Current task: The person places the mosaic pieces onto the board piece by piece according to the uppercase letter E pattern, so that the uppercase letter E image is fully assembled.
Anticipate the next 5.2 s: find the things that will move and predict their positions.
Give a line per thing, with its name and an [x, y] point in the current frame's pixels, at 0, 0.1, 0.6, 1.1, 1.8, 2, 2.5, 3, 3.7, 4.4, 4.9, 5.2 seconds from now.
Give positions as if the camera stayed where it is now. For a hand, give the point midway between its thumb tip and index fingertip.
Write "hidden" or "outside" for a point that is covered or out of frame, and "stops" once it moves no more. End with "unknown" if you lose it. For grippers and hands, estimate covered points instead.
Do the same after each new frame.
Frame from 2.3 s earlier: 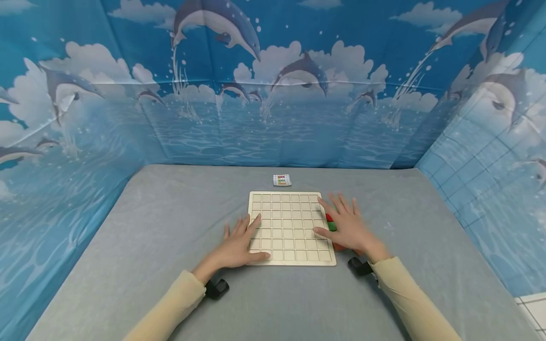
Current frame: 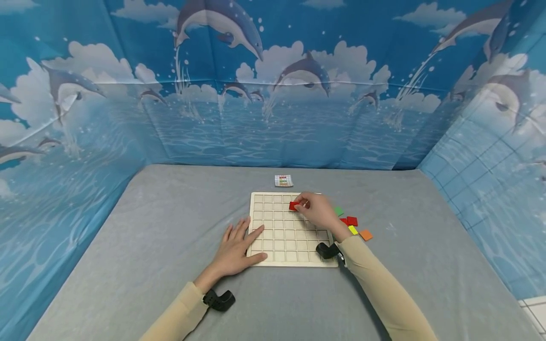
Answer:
red square tile: [293, 206] [290, 205] [279, 206] stops
red square tile: [344, 222] [344, 222] [344, 222] [344, 222] [344, 222] [344, 222] [344, 222] [343, 222] [345, 222] [336, 216] [300, 210] [289, 207]
right hand: [303, 207] [299, 207] [288, 205] [285, 205] [290, 212] [296, 219] [340, 223] [350, 224] [352, 225] [343, 220] [308, 210] [297, 208]

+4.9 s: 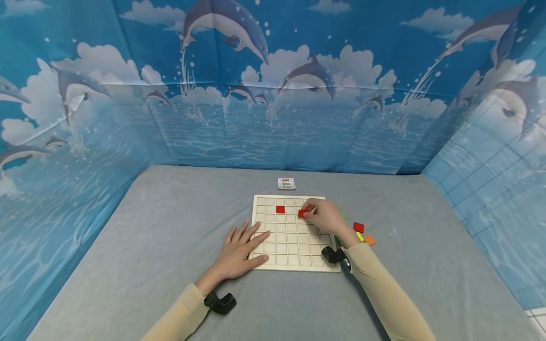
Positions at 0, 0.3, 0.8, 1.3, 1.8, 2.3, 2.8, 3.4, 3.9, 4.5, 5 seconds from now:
red square tile: [303, 213] [292, 210] stops
right hand: [311, 214] [300, 211] [297, 206] [299, 206] [299, 207] [300, 210] [311, 217] [353, 224] [366, 231] stops

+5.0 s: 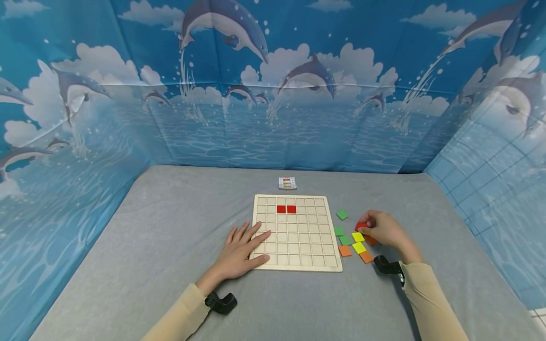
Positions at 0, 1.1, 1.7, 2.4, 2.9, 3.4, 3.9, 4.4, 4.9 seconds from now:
red square tile: [361, 226] [322, 210] [303, 210] stops
right hand: [368, 228] [330, 211] [311, 209] [312, 208] [315, 216] [337, 222] [358, 238] [362, 241] [365, 242]

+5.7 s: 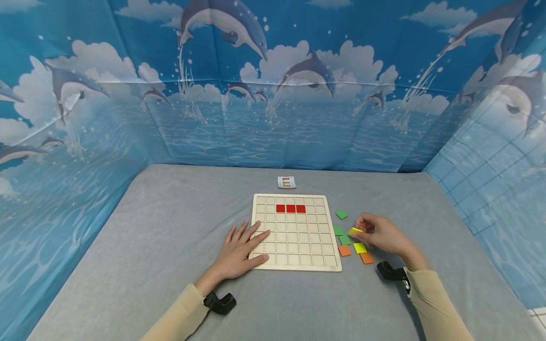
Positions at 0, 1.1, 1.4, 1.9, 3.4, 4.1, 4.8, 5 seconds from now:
yellow square tile: [354, 232] [284, 218] stops
right hand: [363, 234] [293, 217] [290, 216] [292, 218] [347, 211] [351, 217] [349, 217] [342, 217]

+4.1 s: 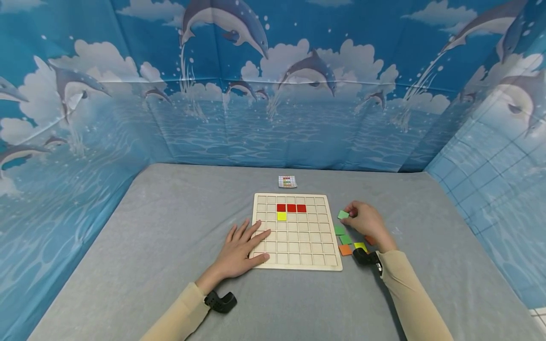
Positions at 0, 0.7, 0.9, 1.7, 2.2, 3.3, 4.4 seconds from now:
green square tile: [343, 215] [340, 216] [333, 214] [290, 224] [281, 225] stops
right hand: [352, 217] [350, 216] [343, 216] [301, 224] [291, 224] [294, 227] [337, 221]

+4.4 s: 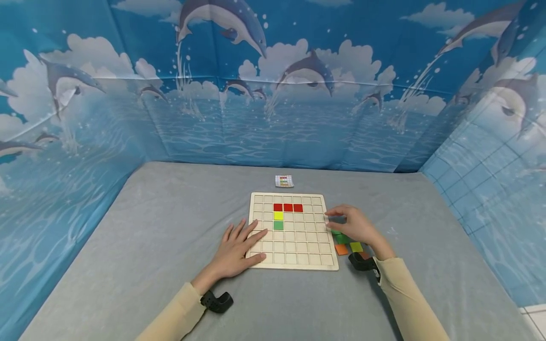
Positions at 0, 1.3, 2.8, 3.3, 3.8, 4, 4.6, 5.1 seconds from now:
green square tile: [336, 231] [337, 229] [297, 223] [290, 225] stops
right hand: [334, 221] [343, 231] [307, 223] [300, 225] [299, 225] [299, 225] [301, 227] [324, 220]

